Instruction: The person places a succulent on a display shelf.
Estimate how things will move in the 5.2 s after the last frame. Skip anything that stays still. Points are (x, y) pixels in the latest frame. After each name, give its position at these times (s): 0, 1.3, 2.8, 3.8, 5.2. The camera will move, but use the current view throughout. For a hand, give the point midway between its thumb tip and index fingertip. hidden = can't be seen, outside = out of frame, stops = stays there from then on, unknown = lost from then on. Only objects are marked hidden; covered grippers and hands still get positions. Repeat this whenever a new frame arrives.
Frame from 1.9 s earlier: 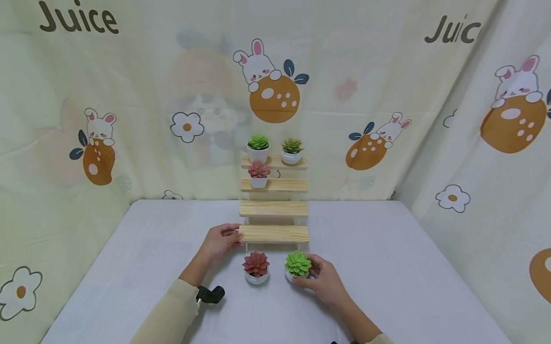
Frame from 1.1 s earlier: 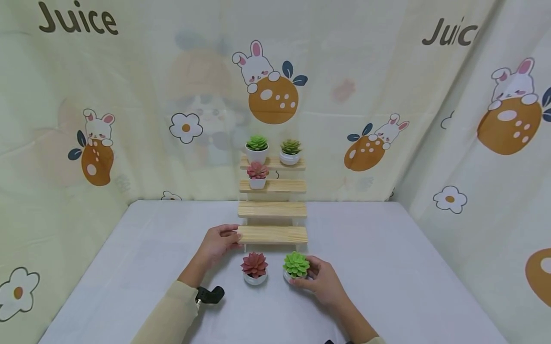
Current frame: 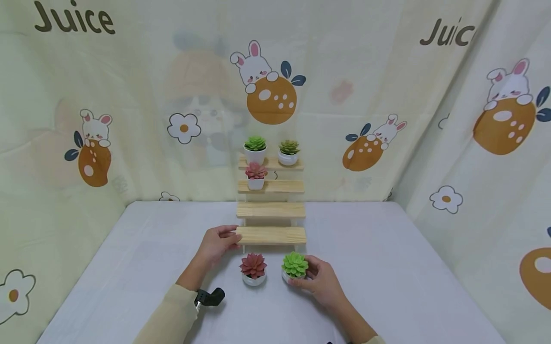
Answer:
bright green succulent in round white pot: (294, 269) (295, 208) (291, 177) stops
right hand: (300, 265) (301, 207) (298, 179) (298, 178) (285, 231)

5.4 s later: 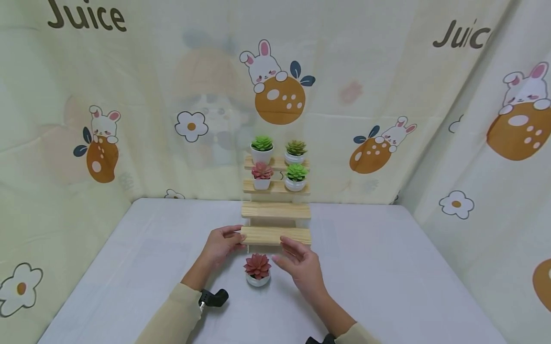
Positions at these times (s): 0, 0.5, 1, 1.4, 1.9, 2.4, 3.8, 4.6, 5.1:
dark red succulent in round white pot: (257, 269) (257, 269) (258, 270) (257, 270) (257, 270) (258, 268) (260, 249) (260, 230) (260, 220)
right hand: (287, 245) (278, 265) (270, 266) (268, 267) (265, 267) (267, 266) (270, 248) (271, 230) (270, 220)

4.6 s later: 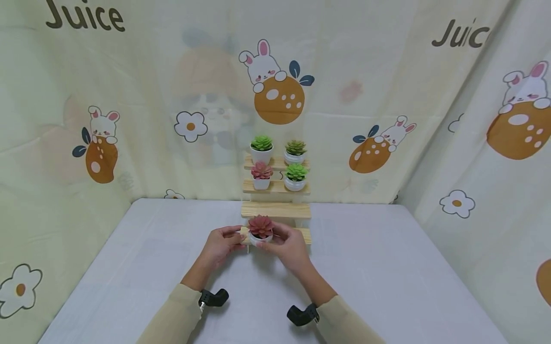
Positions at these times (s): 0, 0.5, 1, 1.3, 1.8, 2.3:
dark red succulent in round white pot: (260, 230) (260, 219) (259, 210) (260, 205) stops
right hand: (271, 230) (269, 220) (268, 212) (268, 206) (270, 203) (269, 202)

